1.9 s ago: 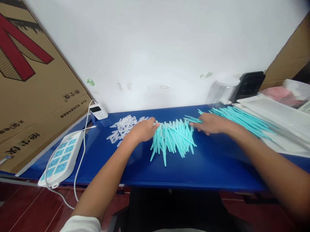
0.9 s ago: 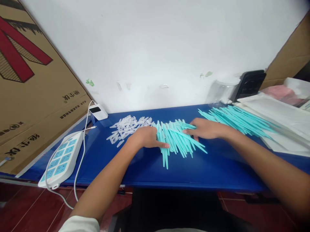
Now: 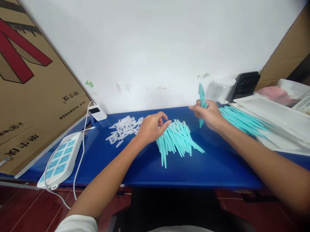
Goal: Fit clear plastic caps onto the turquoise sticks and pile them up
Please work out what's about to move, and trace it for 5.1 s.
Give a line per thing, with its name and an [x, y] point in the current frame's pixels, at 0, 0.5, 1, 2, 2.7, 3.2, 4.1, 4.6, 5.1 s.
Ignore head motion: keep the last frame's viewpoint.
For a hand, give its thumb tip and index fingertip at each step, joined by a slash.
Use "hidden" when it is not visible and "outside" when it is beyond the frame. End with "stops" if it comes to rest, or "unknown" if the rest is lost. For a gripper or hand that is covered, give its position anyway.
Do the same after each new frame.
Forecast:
bunch of turquoise sticks: [202, 102] [208, 101] [192, 103] [187, 110] [182, 115] [181, 115] [182, 114] [182, 113] [179, 116]
clear plastic cap: hidden hidden hidden hidden hidden [148, 126] [161, 119] [164, 117] [169, 123]
left hand: [171, 122]/[168, 122] [168, 122]/[166, 126] [167, 121]/[164, 124] [145, 137]/[136, 133] [152, 135]/[148, 129] [150, 133]/[150, 131] [161, 116]/[162, 114] [164, 116]/[163, 116] [169, 123]/[169, 122]
right hand: [188, 108]/[202, 110] [195, 100]/[202, 109] [190, 105]/[189, 110] [181, 110]/[190, 116] [178, 117]/[186, 122] [178, 117]/[186, 122] [177, 115]/[184, 120] [178, 114]/[184, 120] [174, 119]/[181, 120]

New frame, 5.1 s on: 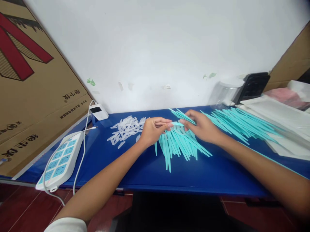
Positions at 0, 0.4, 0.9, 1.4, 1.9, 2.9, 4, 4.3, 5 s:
bunch of turquoise sticks: [185, 117] [186, 116] [186, 117] [186, 117] [186, 118] [182, 123] [183, 128] stops
clear plastic cap: hidden hidden hidden [155, 121] [164, 120] [169, 123] hidden hidden hidden
clear plastic cap: hidden hidden hidden hidden hidden hidden [148, 131] [163, 122] [168, 120]
left hand: [174, 124]/[173, 123] [168, 121]/[167, 122] [145, 141]/[140, 136] [160, 121]/[159, 119] [165, 115]/[164, 120] [170, 120]/[166, 125] [149, 137]/[145, 135] [162, 124]/[163, 124] [165, 122]/[168, 122]
right hand: [180, 120]/[186, 121] [182, 117]/[187, 117] [181, 119]/[190, 124] [182, 119]/[187, 123] [181, 123]/[187, 124] [180, 122]/[182, 129] [180, 130]/[187, 128] [179, 127]/[184, 129] [181, 126]/[186, 130]

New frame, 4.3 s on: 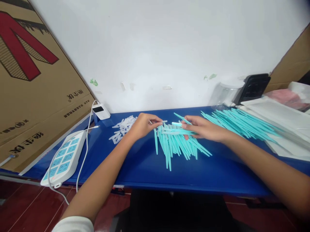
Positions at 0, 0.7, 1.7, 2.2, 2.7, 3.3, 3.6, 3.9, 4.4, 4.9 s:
bunch of turquoise sticks: [183, 128] [184, 128] [185, 130] [186, 131] [186, 132] [187, 139] [187, 142] [187, 143] [187, 117] [204, 108]
clear plastic cap: hidden hidden hidden hidden [154, 121] [171, 121] [175, 125] hidden hidden hidden
left hand: [163, 124]/[163, 124] [166, 122]/[169, 122] [153, 122]/[152, 121] [147, 129]/[146, 130] [154, 123]/[154, 123] [168, 123]/[167, 119] [172, 127]/[171, 123] [174, 132]/[174, 127] [162, 111]/[164, 115] [167, 116]/[168, 121]

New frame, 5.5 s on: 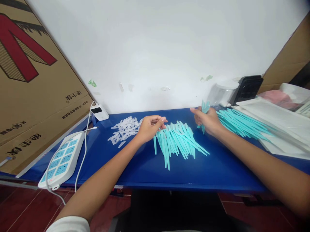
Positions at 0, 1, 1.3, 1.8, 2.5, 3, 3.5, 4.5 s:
bunch of turquoise sticks: [204, 115] [213, 112] [210, 112] [204, 117] [188, 134] [188, 135] [188, 135] hidden
turquoise stick: hidden hidden hidden hidden [202, 162] [202, 162] [213, 187] [208, 163]
left hand: [167, 118]/[167, 123] [169, 121]/[168, 126] [168, 120]/[167, 125] [165, 118]/[165, 123] [182, 144]/[180, 132] [203, 188]/[199, 166] [201, 182]/[194, 170] [165, 129]/[166, 128]
right hand: [190, 109]/[202, 115] [213, 93]/[215, 108] [214, 91]/[212, 111] [199, 96]/[194, 111] [178, 123]/[181, 120] [181, 122]/[181, 117] [187, 120]/[186, 121] [194, 159]/[206, 155]

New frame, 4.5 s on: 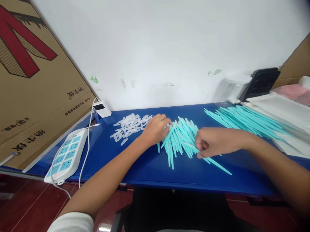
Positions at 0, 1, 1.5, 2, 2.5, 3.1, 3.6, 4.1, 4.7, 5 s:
bunch of turquoise sticks: hidden hidden [221, 120] [217, 120] [213, 119] [211, 103] [206, 108] [227, 95] [198, 113] [192, 117]
turquoise stick: [215, 163] [211, 144] stops
left hand: [169, 127]/[170, 126] [169, 164]/[156, 151] [165, 136]/[151, 133] [151, 124]/[144, 125] [153, 125]/[147, 125] [166, 117]/[163, 121] [208, 149]/[195, 155] [199, 140]/[185, 148] [191, 131]/[183, 138] [190, 131]/[185, 136]
right hand: [199, 158]/[212, 155] [184, 149]/[203, 153] [207, 119]/[217, 119] unknown

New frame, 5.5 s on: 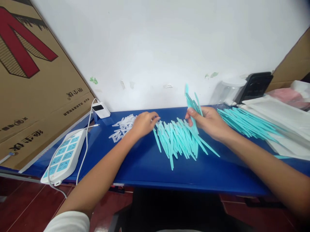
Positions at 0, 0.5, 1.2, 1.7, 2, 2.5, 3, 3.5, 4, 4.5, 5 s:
bunch of turquoise sticks: [194, 113] [190, 116] [197, 111] [195, 115] [193, 113] [193, 114] [190, 118] [189, 122] [187, 122] [186, 125] [190, 122]
clear plastic cap: hidden hidden [164, 117] [170, 122] [167, 117] [168, 120] [167, 125] [166, 134] [166, 136] [165, 141] [170, 134]
clear plastic cap: hidden hidden hidden hidden hidden hidden [160, 116] [169, 118] [170, 119] [175, 124] [175, 119]
left hand: [160, 119]/[160, 120] [153, 120]/[153, 123] [163, 118]/[163, 118] [168, 121]/[168, 121] [160, 118]/[160, 118] [152, 128]/[148, 126] [160, 119]/[158, 119] [166, 119]/[166, 118] [167, 119]/[167, 118] [172, 124]/[173, 123] [145, 133]/[145, 129]
right hand: [188, 109]/[187, 120] [183, 118]/[188, 126] [186, 118]/[190, 120] [184, 122]/[186, 123] [184, 116]/[195, 124] [186, 113]/[188, 123] [183, 119]/[187, 123] [183, 126]/[188, 128] [183, 127]/[190, 130] [180, 131]/[186, 132] [183, 127]/[190, 127]

